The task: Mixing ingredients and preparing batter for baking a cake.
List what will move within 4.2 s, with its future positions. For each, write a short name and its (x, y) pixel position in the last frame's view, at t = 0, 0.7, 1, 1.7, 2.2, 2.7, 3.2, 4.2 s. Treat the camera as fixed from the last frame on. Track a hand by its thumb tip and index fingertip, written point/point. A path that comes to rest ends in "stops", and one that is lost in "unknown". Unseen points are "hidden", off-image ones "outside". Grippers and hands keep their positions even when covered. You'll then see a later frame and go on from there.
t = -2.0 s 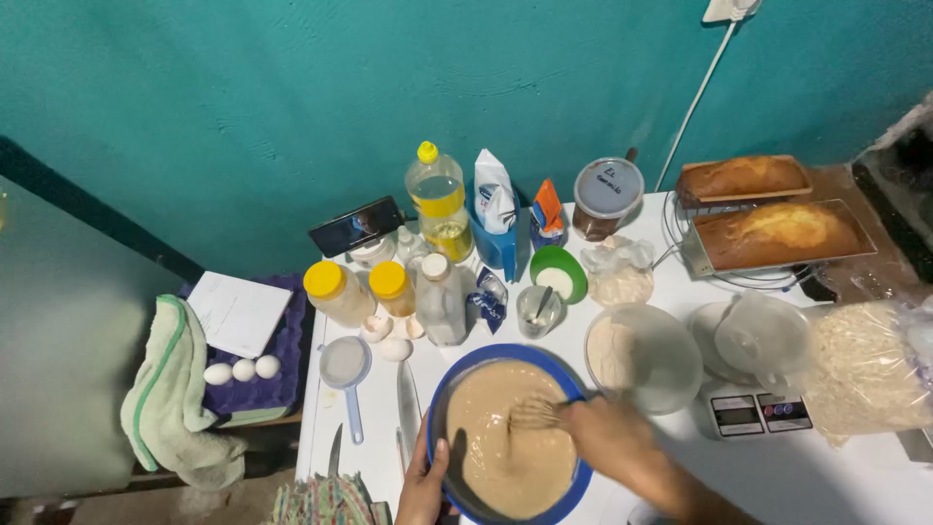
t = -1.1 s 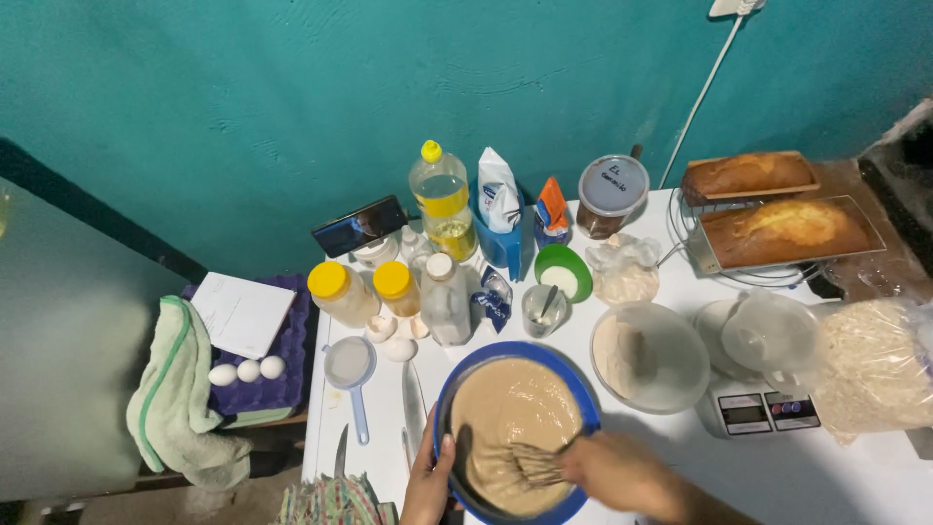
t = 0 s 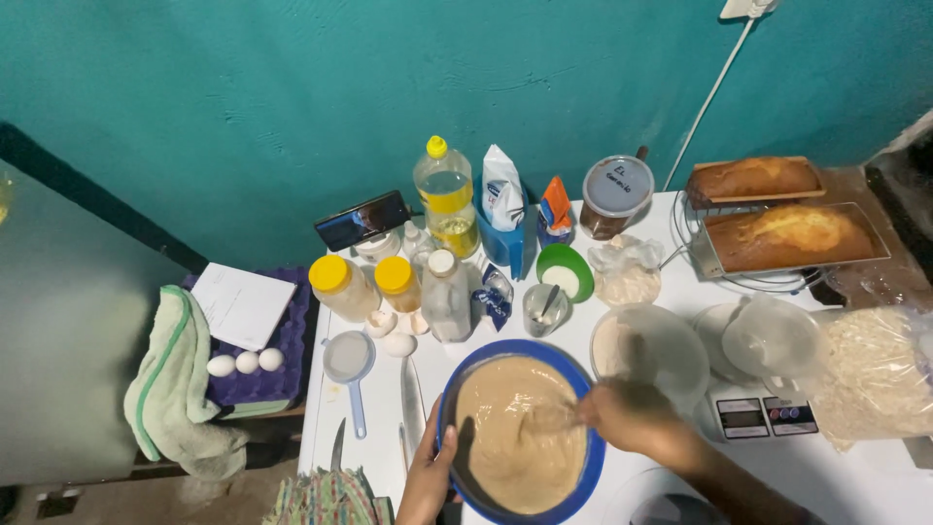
metal balloon whisk: (569, 416) (547, 383) (526, 378) (567, 456) (516, 445) (489, 426) (475, 444) (484, 494)
translucent plastic bowl: (649, 357) (649, 357) (649, 357) (649, 357) (649, 357) (649, 357) (656, 368) (545, 416)
left hand: (454, 425)/(443, 395) (450, 423)/(448, 396) (456, 413)/(462, 389) (436, 419)/(436, 408) (476, 479)/(469, 424) (489, 481)/(493, 465) (472, 492)/(472, 480) outside/(471, 519)
right hand: (574, 431)/(581, 439) (559, 380)/(553, 375) (539, 383)/(530, 386) (572, 459)/(580, 471) (523, 465)/(521, 438) (635, 430)/(628, 425) (661, 413)/(670, 378) (612, 408)/(601, 344)

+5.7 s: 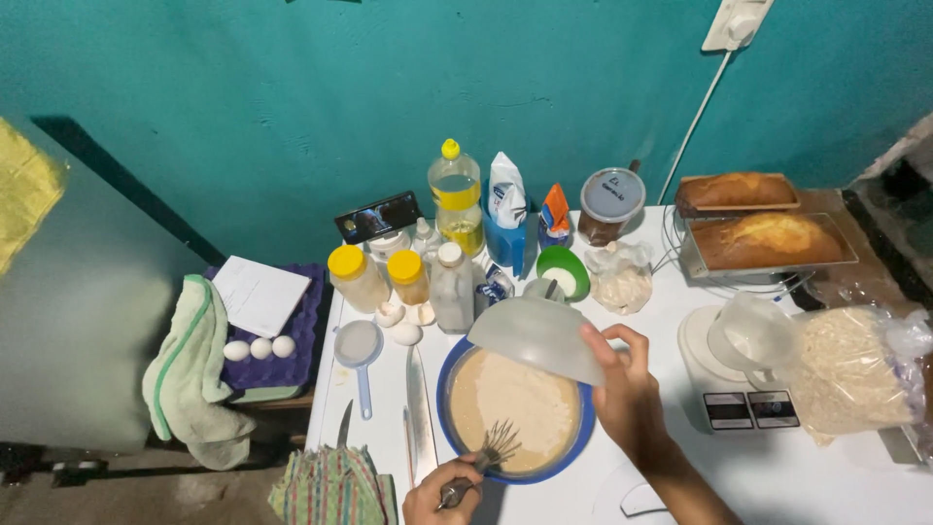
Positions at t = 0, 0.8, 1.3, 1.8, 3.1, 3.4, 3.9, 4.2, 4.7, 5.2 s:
metal balloon whisk: (483, 461) (485, 457) (475, 440) (482, 429) (554, 424) (545, 391) (550, 413) (560, 408) (542, 420) (522, 405)
translucent plastic bowl: (536, 341) (530, 331) (672, 325) (636, 342) (628, 340) stops
left hand: (473, 494)/(473, 482) (477, 489)/(479, 477) (466, 478)/(467, 466) (472, 458)/(478, 442) (475, 449)/(443, 415) (469, 441)/(441, 406) (465, 444)/(436, 407) stops
right hand: (602, 387)/(587, 333) (594, 368)/(585, 323) (651, 375)/(652, 366) (654, 372)/(647, 367) (569, 440)/(566, 441) (553, 410)/(553, 396) (555, 423)/(560, 424) (576, 425)/(569, 423) (547, 432)/(544, 420) (529, 433)/(528, 410)

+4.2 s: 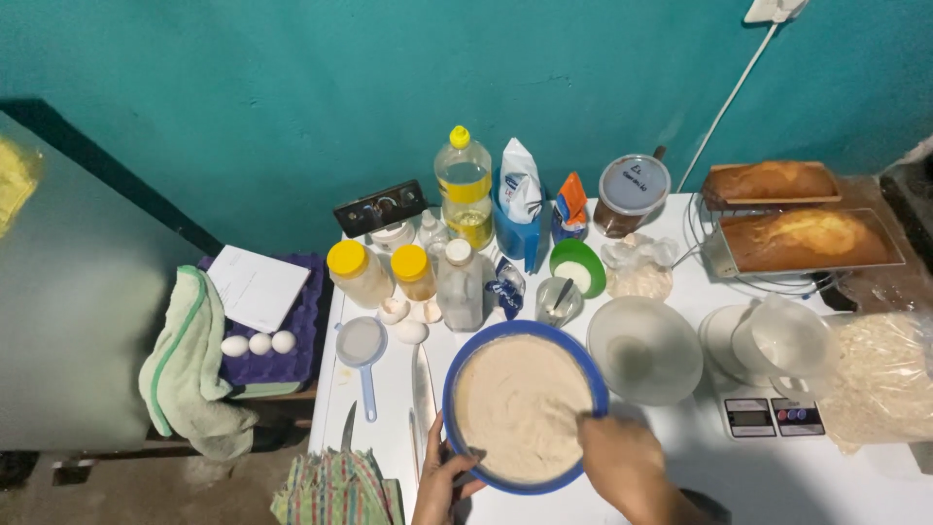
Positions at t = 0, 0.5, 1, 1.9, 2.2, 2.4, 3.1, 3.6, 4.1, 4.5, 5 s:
metal balloon whisk: (574, 423) (555, 437) (534, 420) (537, 427) (538, 425) (564, 402) (546, 434) (572, 402) (587, 433) (560, 414) (587, 418)
blue mixing bowl: (525, 407) (529, 406) (528, 410) (528, 413) (528, 412) (526, 414) (540, 422) stops
left hand: (472, 462)/(443, 417) (473, 459)/(447, 417) (472, 461)/(446, 416) (471, 464)/(446, 416) (470, 464)/(446, 420) (462, 437)/(447, 414) (471, 401)/(467, 380) (466, 406)/(461, 387) stops
right hand: (592, 442)/(584, 439) (562, 451)/(558, 436) (542, 450)/(540, 425) (542, 457)/(557, 457) (546, 455)/(563, 453) (569, 423)/(577, 407) (552, 465)/(566, 466) (586, 423)/(586, 424) (593, 446)/(592, 438) (579, 448)/(582, 450) (595, 430)/(592, 420)

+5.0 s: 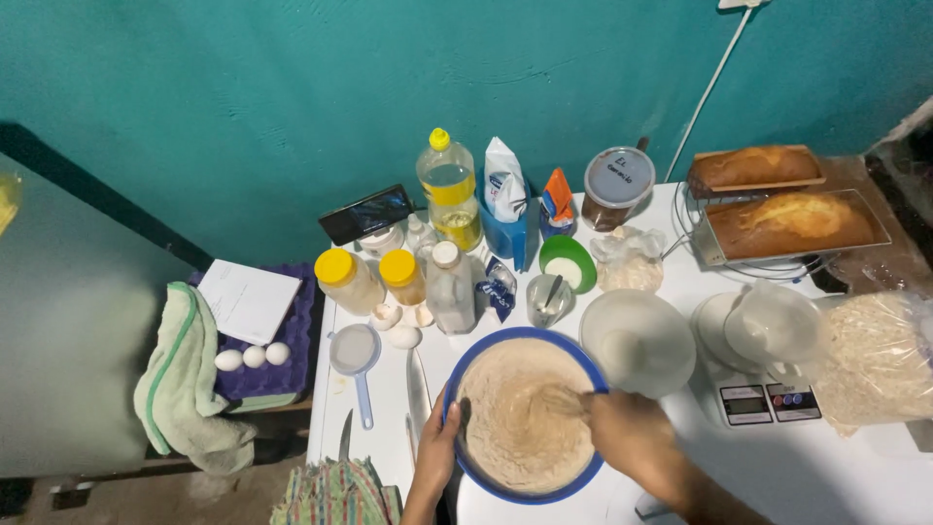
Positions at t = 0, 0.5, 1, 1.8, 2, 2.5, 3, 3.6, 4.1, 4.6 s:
metal balloon whisk: (574, 405) (568, 433) (549, 431) (554, 401) (581, 417) (561, 443) (529, 398) (556, 371) (541, 386) (567, 383)
blue mixing bowl: (525, 414) (525, 415) (529, 411) (523, 418) (525, 419) (524, 415) (524, 420) (533, 433) (536, 445) (531, 430)
left hand: (457, 403)/(452, 384) (455, 402)/(451, 382) (456, 402)/(453, 379) (455, 400)/(456, 382) (456, 402)/(454, 382) (452, 398)/(453, 377) (439, 360)/(456, 356) (458, 375)/(473, 368) (488, 370)/(492, 359) (458, 381)/(456, 372)
right hand: (583, 417)/(580, 408) (576, 445)/(569, 435) (559, 452)/(553, 438) (575, 428)/(580, 434) (593, 424)/(593, 427) (570, 456)/(556, 440) (553, 393)/(547, 396) (566, 357)/(568, 353) (569, 377)/(567, 375) (594, 385)/(589, 376)

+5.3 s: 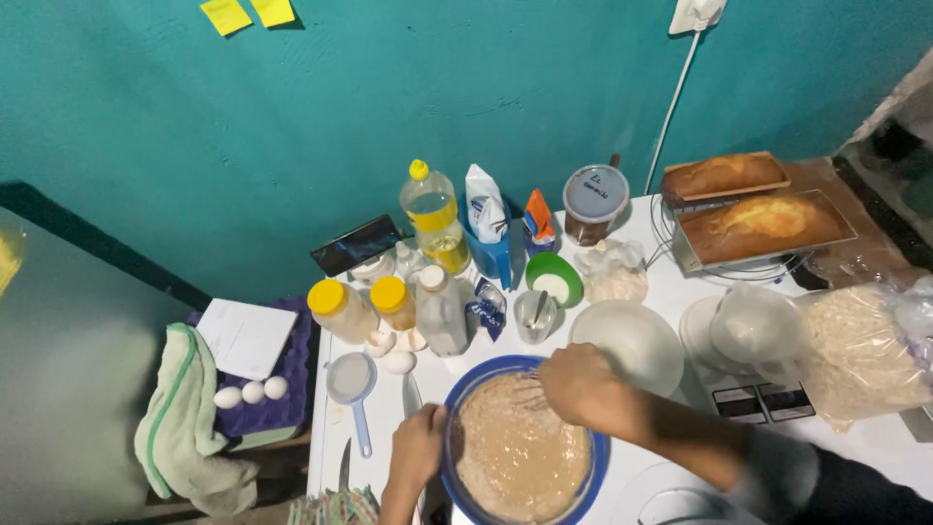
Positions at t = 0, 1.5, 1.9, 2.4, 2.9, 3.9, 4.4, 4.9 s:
metal balloon whisk: (542, 391) (564, 401) (570, 412) (549, 501) (536, 447) (575, 497) (530, 491) (554, 434)
blue mixing bowl: (525, 445) (519, 449) (517, 455) (522, 456) (521, 454) (511, 475) stops
left hand: (451, 400)/(450, 394) (449, 427)/(443, 419) (448, 447)/(444, 430) (443, 467)/(440, 448) (435, 483)/(431, 452) (437, 476)/(434, 444) (439, 467)/(436, 436) (437, 466)/(435, 437)
right hand: (570, 393)/(565, 385) (585, 398)/(583, 395) (588, 410)/(589, 414) outside/(574, 523) (567, 477)/(561, 463) (582, 520)/(571, 512) (573, 496)/(568, 494) (581, 476)/(560, 472)

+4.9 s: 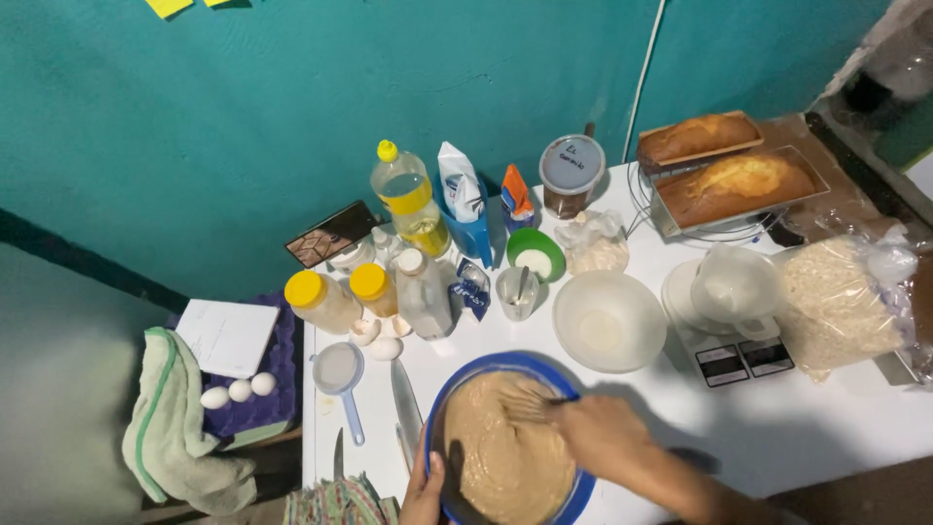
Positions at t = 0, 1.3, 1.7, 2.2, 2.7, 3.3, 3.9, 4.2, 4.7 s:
metal balloon whisk: (548, 408) (532, 465) (570, 460) (522, 453) (544, 390) (548, 395) (552, 406) (539, 392) (540, 465)
blue mixing bowl: (510, 445) (518, 435) (508, 441) (509, 427) (518, 429) (518, 431) (499, 427) (498, 429) (492, 430)
left hand: (434, 447)/(431, 419) (441, 438)/(435, 408) (432, 441)/(428, 415) (433, 430)/(428, 408) (445, 428)/(438, 405) (443, 425)/(438, 401) (427, 420)/(424, 396) (422, 426)/(422, 402) (419, 426)/(417, 404)
right hand: (576, 447)/(555, 445) (556, 466)/(552, 464) (573, 485)/(559, 478) (556, 451)/(554, 454) (564, 417)/(555, 409) (568, 421)/(556, 417) (555, 439)/(545, 429) (553, 421)/(552, 427) (527, 478)/(515, 466)

